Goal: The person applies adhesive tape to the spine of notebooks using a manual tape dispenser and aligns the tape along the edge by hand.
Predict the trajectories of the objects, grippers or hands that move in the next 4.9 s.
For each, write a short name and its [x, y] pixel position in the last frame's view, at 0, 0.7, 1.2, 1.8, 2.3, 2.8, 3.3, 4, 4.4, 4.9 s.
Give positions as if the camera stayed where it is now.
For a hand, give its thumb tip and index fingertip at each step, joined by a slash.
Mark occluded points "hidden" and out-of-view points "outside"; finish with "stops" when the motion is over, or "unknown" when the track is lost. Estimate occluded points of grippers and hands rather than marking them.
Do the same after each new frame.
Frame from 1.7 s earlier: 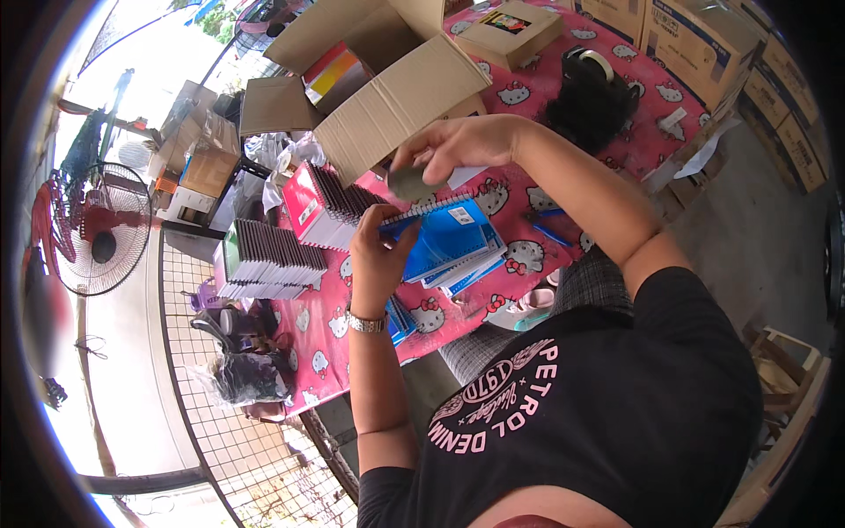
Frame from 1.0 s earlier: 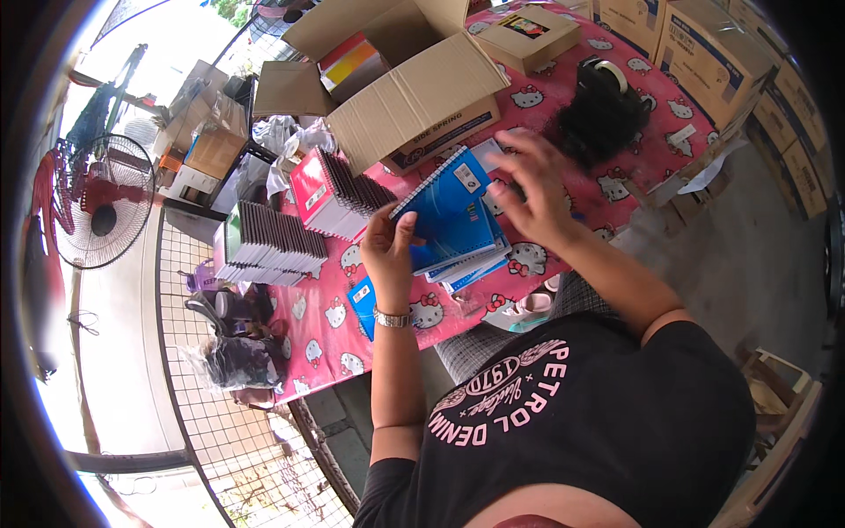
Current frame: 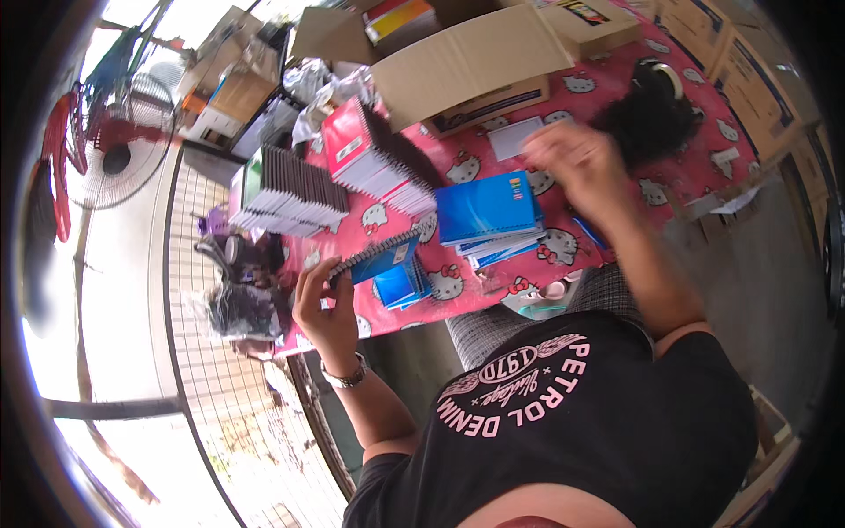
blue spiral notebook: [383, 257] [396, 267] [407, 257] stops
blue spiral notebook: [486, 207] [486, 207] [486, 207] [521, 204] [533, 200] [545, 201] [531, 196] [511, 203] [501, 204] [501, 205]
dark flat stone: [584, 176] [584, 176] [584, 176] [584, 176] [584, 176] [584, 176] [579, 169] [538, 153] [515, 149] [509, 152]
left hand: [345, 273]/[341, 257] [385, 265]/[377, 244] [474, 234]/[468, 209] [479, 195]/[486, 181] [503, 188]/[498, 176] [510, 196]/[514, 171] [505, 195]/[496, 174] [478, 191]/[464, 171] [465, 190]/[456, 172] [465, 188]/[456, 169]
right hand: [540, 150]/[533, 146] [622, 129]/[617, 121] [559, 143]/[546, 123] [538, 187]/[523, 169] [546, 176]/[541, 173] [540, 198]/[540, 173] [559, 158]/[565, 142] [556, 163]/[514, 155] [531, 166]/[492, 156] [516, 156]/[471, 148]

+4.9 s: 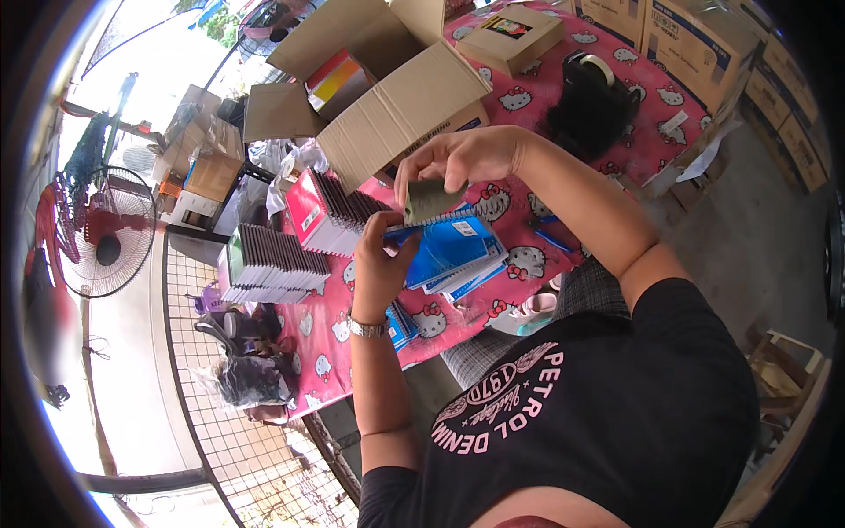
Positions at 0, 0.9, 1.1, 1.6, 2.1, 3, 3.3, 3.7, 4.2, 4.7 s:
blue spiral notebook: [441, 246] [434, 216] [430, 224] [389, 240] [345, 283] [370, 308] stops
blue spiral notebook: hidden [444, 248] [444, 248] [444, 248] [444, 248] [445, 236] [455, 235] [446, 230] [439, 231] [451, 239]
dark flat stone: [432, 198] [527, 198] stops
left hand: [416, 235]/[404, 220] [399, 230]/[396, 223] [402, 233]/[398, 228] [385, 264]/[374, 242] [348, 319]/[342, 320] [455, 272]/[457, 255] [451, 268]/[454, 254] [458, 257]/[454, 243] [448, 253]/[446, 236] [426, 243]/[429, 222]
right hand: [444, 197]/[407, 200] [506, 182]/[510, 153] [447, 208]/[451, 159] [398, 267]/[402, 259] [403, 267]/[396, 252] [523, 159]/[507, 144] [485, 211]/[468, 200] [498, 258]/[486, 233] [494, 255]/[483, 236] [486, 229]/[482, 193]

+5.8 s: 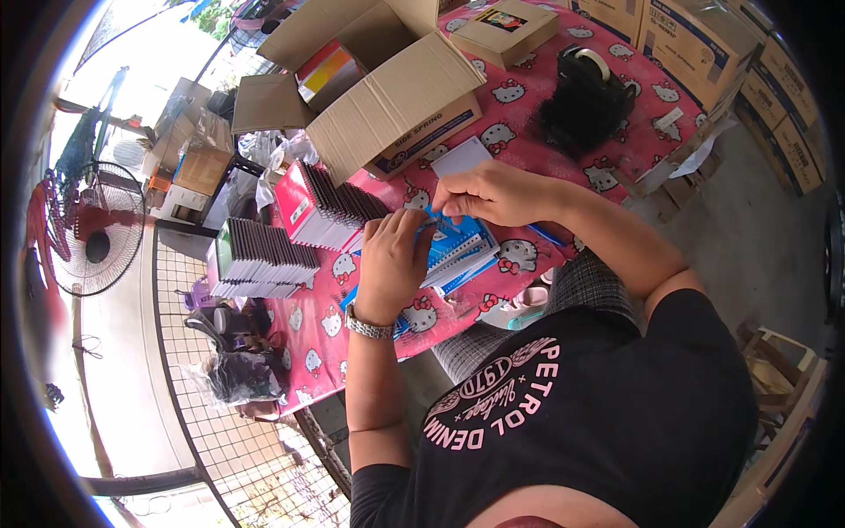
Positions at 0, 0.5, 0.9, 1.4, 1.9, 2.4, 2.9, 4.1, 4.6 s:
blue spiral notebook: [438, 235] [441, 231] [443, 230] [434, 234] [432, 238] [429, 238] [428, 234] [420, 215] [340, 316]
dark flat stone: [525, 189] [525, 189] [525, 189] [492, 181] [435, 190] [412, 208] [415, 190] [532, 176] [532, 176]
blue-handled pliers: [545, 234] [545, 234] [545, 234] [545, 234] [545, 234] [545, 234] [545, 234] [411, 261] [527, 218]
left hand: [428, 229]/[424, 217] [429, 227]/[425, 213] [440, 240]/[431, 218] [426, 241]/[410, 227] [423, 237]/[410, 225] [399, 241]/[389, 226] [396, 237]/[386, 225] [396, 245]/[386, 236] [311, 313]/[311, 302]
right hand: [451, 214]/[440, 209] [454, 220]/[442, 202] [444, 227]/[430, 203] [491, 195]/[487, 170] [458, 204]/[431, 204] [427, 200]/[398, 200] [430, 199]/[424, 182] [433, 270]/[415, 235] [524, 231]/[516, 204]

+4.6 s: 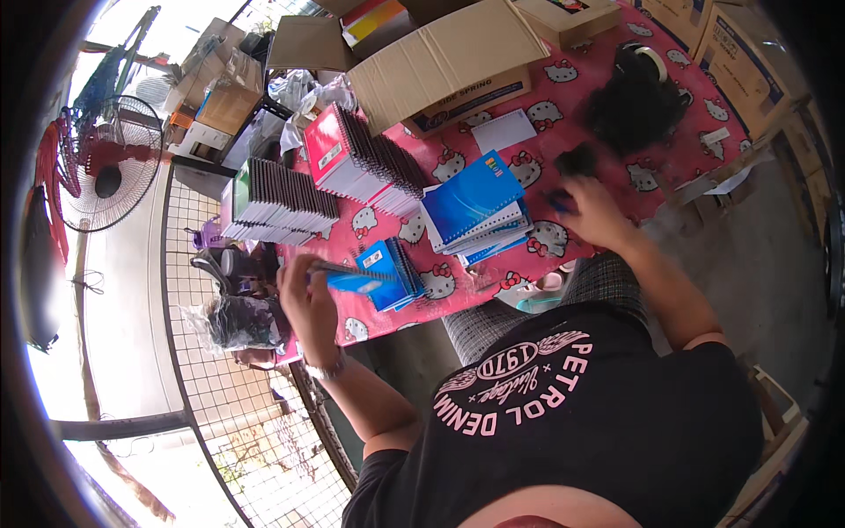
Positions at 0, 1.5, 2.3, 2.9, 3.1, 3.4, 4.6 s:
blue spiral notebook: [354, 279] [381, 279] stops
blue-handled pliers: [564, 203] [591, 219] stops
left hand: [323, 272]/[325, 260] [456, 218]/[456, 207] [453, 217]/[452, 205] [435, 204]/[442, 185] [452, 200]/[457, 181] [455, 202]/[463, 183] [468, 205]/[469, 193]
right hand: [555, 216]/[551, 187] [519, 239]/[512, 212] [493, 219]/[499, 204] [517, 183]/[514, 160] [497, 210]/[485, 173] [502, 184]/[487, 170] [510, 203]/[491, 186]

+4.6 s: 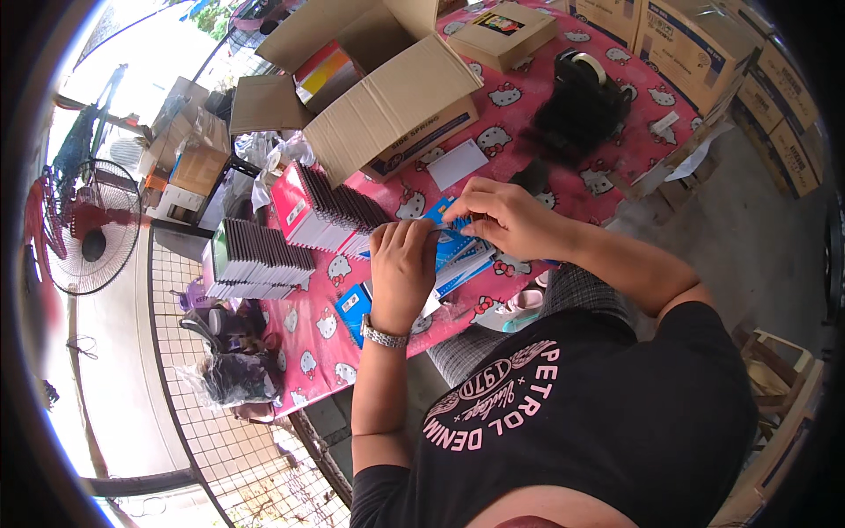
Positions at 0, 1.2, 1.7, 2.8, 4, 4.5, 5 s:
blue spiral notebook: [440, 238] [418, 237] [424, 235] [437, 237] [434, 241] [432, 241] [437, 228]
dark flat stone: [531, 177] [531, 177] [531, 177] [526, 171] [420, 189] [399, 198] [450, 158]
left hand: [431, 236]/[430, 224] [428, 246]/[434, 235] [428, 239]/[430, 226] [438, 218]/[426, 201] [405, 230]/[395, 215] stops
right hand: [468, 228]/[448, 215] [471, 241]/[452, 234] [470, 239]/[450, 226] [504, 177]/[513, 157] [446, 180]/[409, 183] [425, 205]/[401, 198] [448, 163]/[430, 156]

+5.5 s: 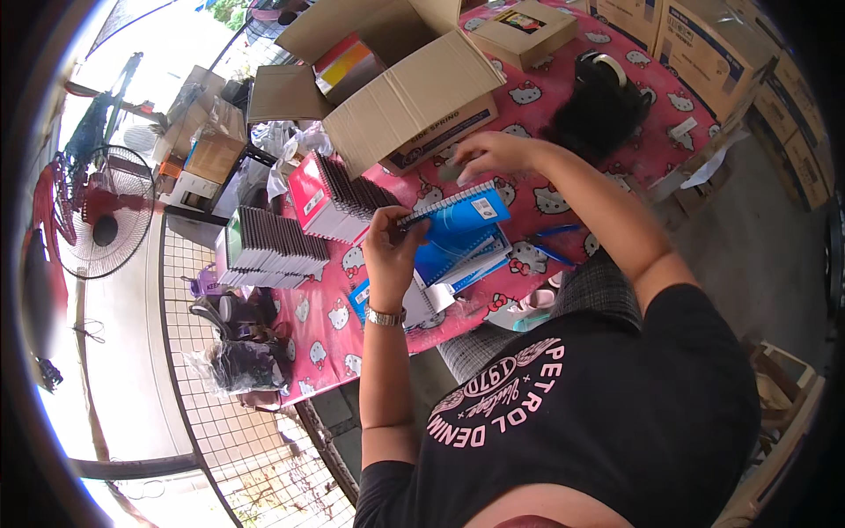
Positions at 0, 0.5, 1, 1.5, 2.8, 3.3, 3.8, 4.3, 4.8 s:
blue spiral notebook: [360, 300] [360, 300] [360, 300] [360, 300] [360, 300] [350, 324] hidden hidden hidden
blue spiral notebook: [456, 222] [429, 196] [435, 202] [353, 268] [343, 315] [336, 318] [374, 306] [370, 291] [366, 290]
blue spiral notebook: [462, 251] [462, 251] [462, 251] [462, 251] [462, 251] [462, 251] [462, 251] [462, 251] [452, 234]
dark flat stone: [453, 170] [548, 189] stops
blue-handled pliers: [551, 242] [546, 247] [437, 247] [450, 319] [452, 343] [408, 356] [556, 244] [550, 230] [550, 230]
left hand: [423, 222]/[410, 213] [404, 214]/[405, 223] [413, 226]/[405, 214] [346, 302]/[341, 300] [343, 342]/[352, 330] [339, 345]/[344, 336] [405, 323]/[365, 309] [391, 293]/[362, 286] [460, 267]/[460, 248]
right hand: [471, 189]/[465, 174] [546, 259]/[544, 221] [458, 258]/[443, 214] [468, 329]/[450, 301] [464, 353]/[434, 311] [433, 364]/[406, 344] [558, 263]/[546, 236] [556, 156]/[556, 152] [551, 135]/[541, 124]

